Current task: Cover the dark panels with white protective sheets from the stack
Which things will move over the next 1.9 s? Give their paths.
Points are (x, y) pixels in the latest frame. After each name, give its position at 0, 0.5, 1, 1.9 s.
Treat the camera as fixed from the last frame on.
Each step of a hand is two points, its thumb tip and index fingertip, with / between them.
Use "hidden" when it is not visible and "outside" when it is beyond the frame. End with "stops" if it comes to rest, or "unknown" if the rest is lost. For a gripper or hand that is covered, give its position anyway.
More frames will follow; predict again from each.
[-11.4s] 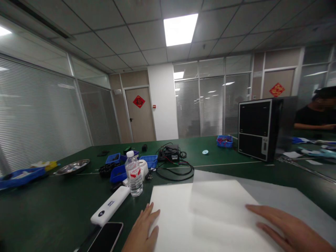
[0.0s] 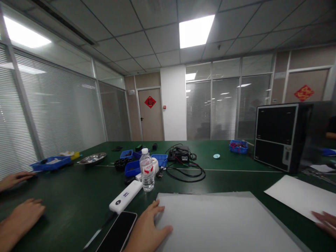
left hand: (167, 228)/(164, 209) (163, 223)/(166, 214) (164, 218)/(167, 213) (166, 222)/(167, 205)

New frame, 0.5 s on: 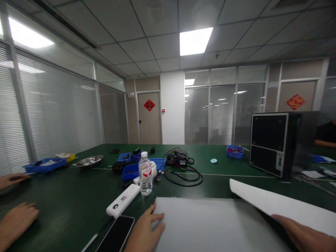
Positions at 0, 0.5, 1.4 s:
left hand: (162, 225)/(165, 216) (163, 220)/(165, 215) (164, 224)/(165, 207)

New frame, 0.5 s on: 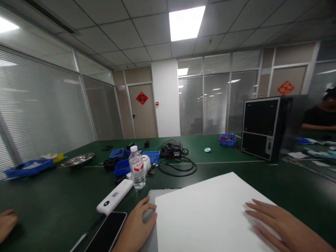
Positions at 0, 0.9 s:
left hand: (153, 216)/(156, 210) (155, 219)/(156, 202)

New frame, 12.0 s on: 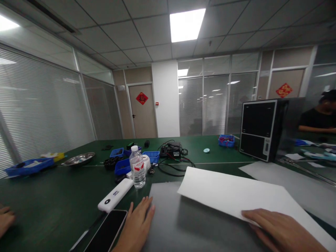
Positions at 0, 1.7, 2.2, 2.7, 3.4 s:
opaque white sheet: (247, 200) (210, 218) stops
translucent protective sheet: (295, 186) (295, 186) (297, 187) (227, 213) (212, 220)
left hand: (154, 210)/(153, 200) (158, 218)/(156, 203) (158, 216)/(158, 202) (157, 212)/(157, 203) (153, 216)/(154, 206)
right hand: (260, 235)/(244, 221) (303, 205)/(311, 198) (300, 198)/(298, 198) outside/(234, 225) unknown

